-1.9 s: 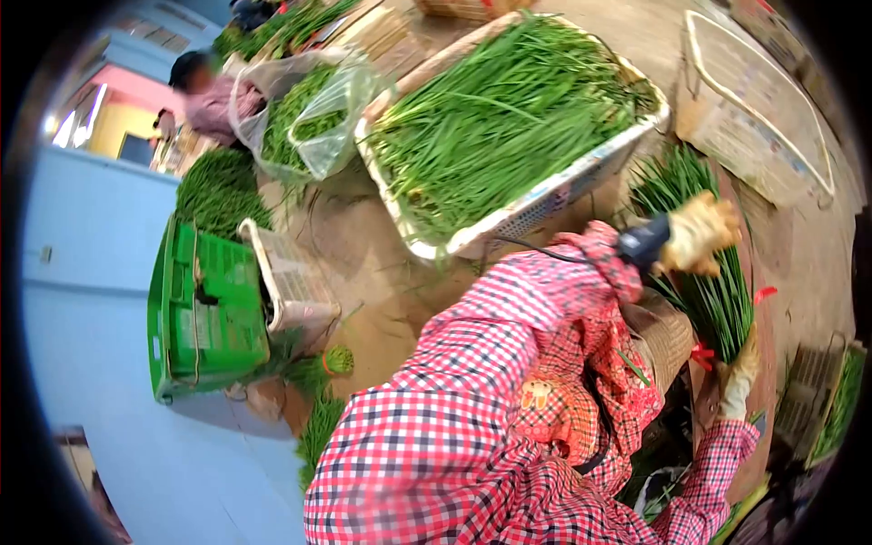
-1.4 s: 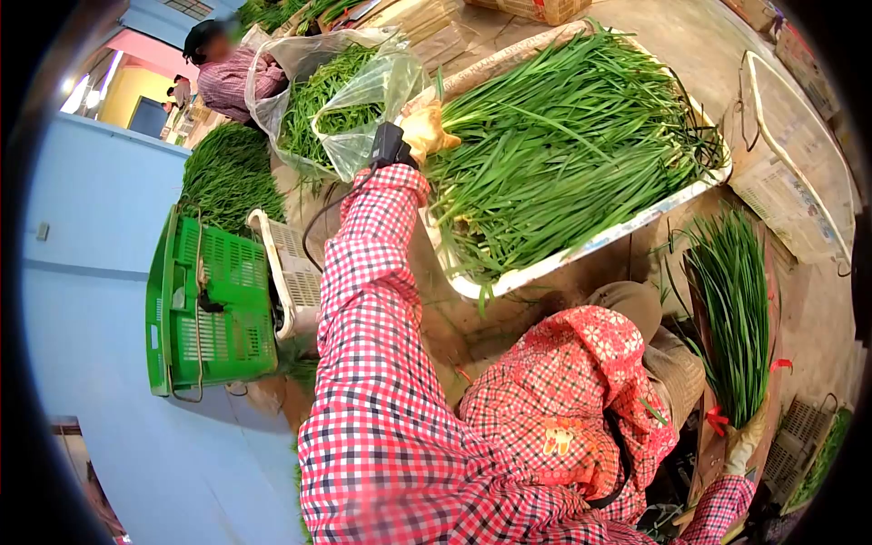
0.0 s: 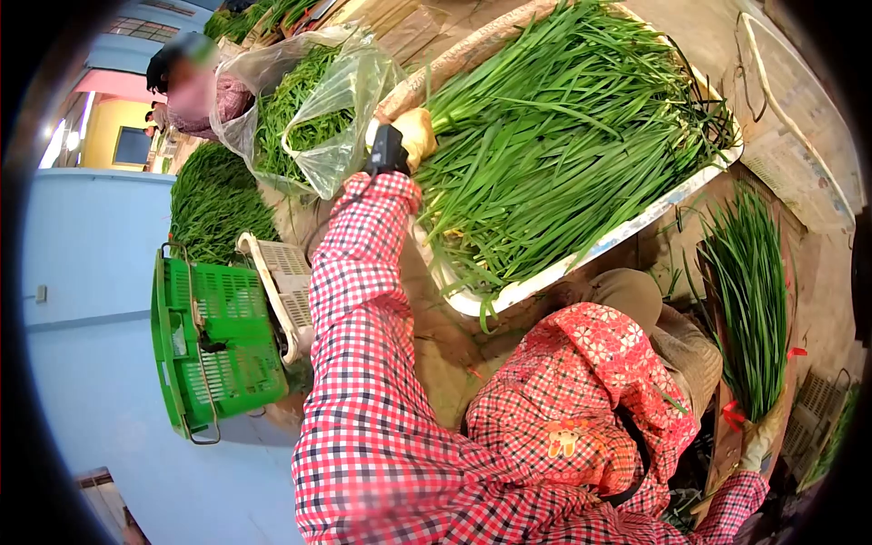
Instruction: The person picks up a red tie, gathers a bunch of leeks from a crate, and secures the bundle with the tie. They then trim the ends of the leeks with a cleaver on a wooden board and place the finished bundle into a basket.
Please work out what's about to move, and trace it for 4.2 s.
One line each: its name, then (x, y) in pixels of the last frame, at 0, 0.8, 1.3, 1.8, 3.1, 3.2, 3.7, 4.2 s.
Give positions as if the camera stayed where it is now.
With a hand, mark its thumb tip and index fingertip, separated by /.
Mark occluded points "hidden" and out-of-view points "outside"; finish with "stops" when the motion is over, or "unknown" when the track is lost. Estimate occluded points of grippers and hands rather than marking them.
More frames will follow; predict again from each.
bunch of green leeks: (499, 90) (498, 81) (504, 82) (537, 131) (552, 139) (550, 133) (547, 134) (777, 130)
left hand: (426, 137)/(419, 134) (412, 147)/(411, 138) (446, 136)/(442, 135) (554, 236)/(536, 206) (503, 216)/(468, 174) (508, 208)/(461, 149) (520, 188)/(457, 146) (507, 188)/(453, 141)
right hand: (748, 422)/(785, 384) (785, 421)/(809, 391) (528, 168)/(518, 181) (532, 184)/(520, 195) (529, 194)/(527, 198) (528, 193)/(525, 196) (578, 201)/(579, 209) (805, 265)/(792, 270)

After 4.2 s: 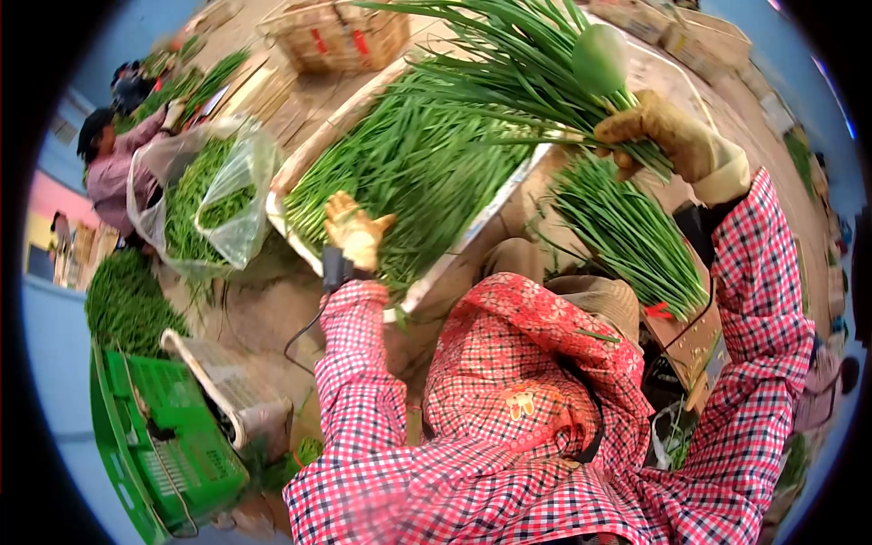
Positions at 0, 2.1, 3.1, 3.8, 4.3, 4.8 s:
bunch of green leeks: (542, 68) (812, 259) (785, 332) (774, 310) (765, 278) (739, 269)
left hand: (389, 218)/(338, 191) (754, 286)/(767, 292) (765, 335)/(774, 300) (769, 315)/(779, 279) (802, 255)/(794, 249) (776, 209)/(778, 223)
right hand: (598, 125)/(599, 139) (799, 282)/(801, 273) (808, 325)/(810, 308) (803, 297)/(804, 290) (746, 359)/(773, 338) (662, 426)/(668, 405)

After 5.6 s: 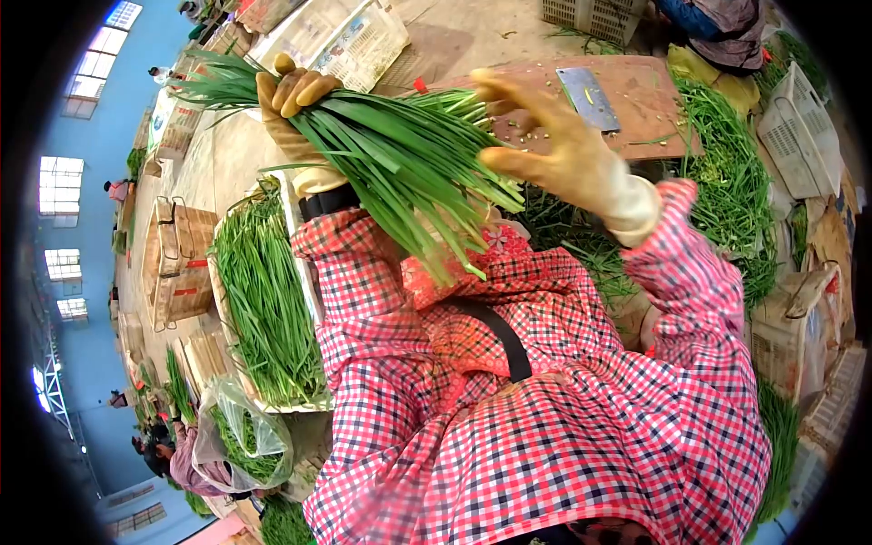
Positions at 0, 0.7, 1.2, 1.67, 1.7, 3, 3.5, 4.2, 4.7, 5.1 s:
bunch of green leeks: (361, 134) (372, 155) (384, 159) (382, 156) (386, 155) (389, 168) (389, 169) (394, 173) stops
left hand: (256, 80)/(277, 66) (258, 122)/(272, 100) (294, 119)/(302, 117) (279, 110)/(287, 107) (283, 107)/(294, 105) (292, 136)/(301, 136) (287, 135)/(297, 133) (298, 147)/(304, 138) (300, 142)/(308, 139) (304, 141)/(312, 138)
right hand: (493, 160)/(486, 117) (486, 210)/(469, 174) (525, 209)/(521, 201) (501, 173)/(499, 168) (502, 166)/(498, 167) (524, 247)/(518, 253) (514, 230)/(514, 215) (491, 161)/(484, 152) (579, 210)/(569, 226) (501, 176)/(492, 172)

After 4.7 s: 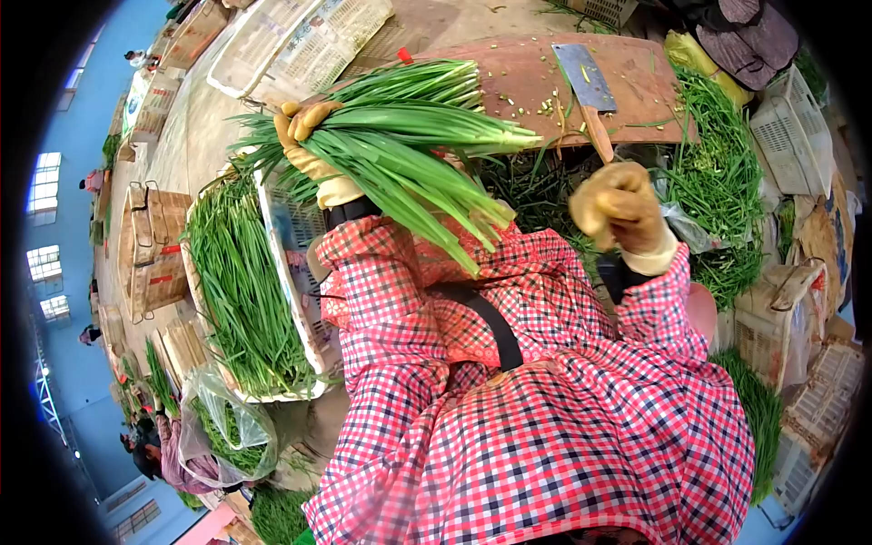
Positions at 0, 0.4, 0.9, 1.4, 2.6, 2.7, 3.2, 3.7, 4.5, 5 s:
bunch of green leeks: (379, 150) (387, 150) (362, 160) (365, 160) (350, 144) (352, 142) (376, 148) (377, 157) (353, 166) (378, 172)
left hand: (284, 115)/(293, 112) (288, 114)/(297, 111) (249, 141)/(256, 131) (245, 141)/(251, 126) (258, 125)/(267, 123) (265, 122)/(275, 124) (296, 105)/(304, 108) (269, 124)/(280, 116) (238, 143)/(250, 151) (265, 134)/(280, 139)
right hand: (592, 197)/(580, 212) (510, 156)/(497, 151) (589, 199)/(582, 189) (502, 163)/(496, 153) (524, 181)/(506, 128) (489, 171)/(456, 136) (509, 211)/(497, 200) (500, 170)/(492, 154) (474, 207)/(483, 185) (569, 225)/(561, 210)

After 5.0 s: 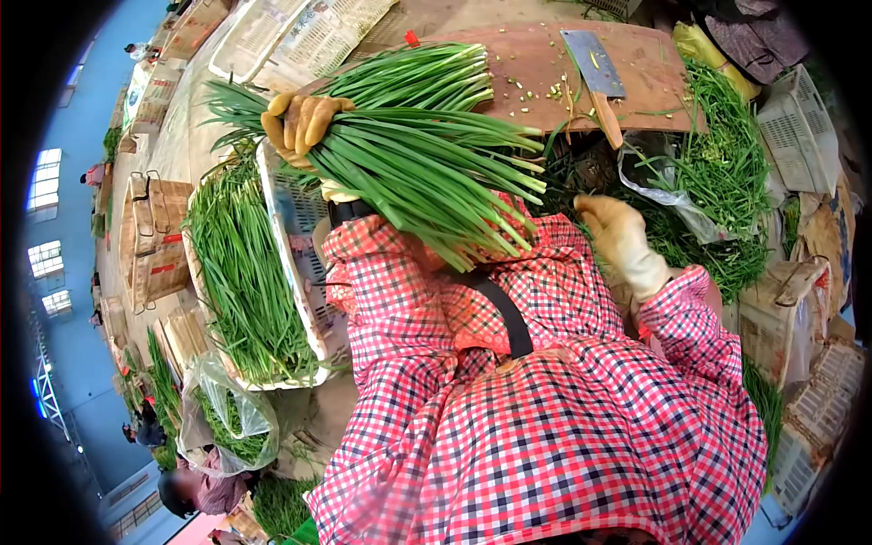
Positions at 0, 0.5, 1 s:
left hand: (270, 119)/(287, 123) (270, 113)/(285, 145) (261, 125)/(273, 111)
right hand: (580, 213)/(573, 198) (522, 184)/(516, 177) (563, 183)/(555, 175)

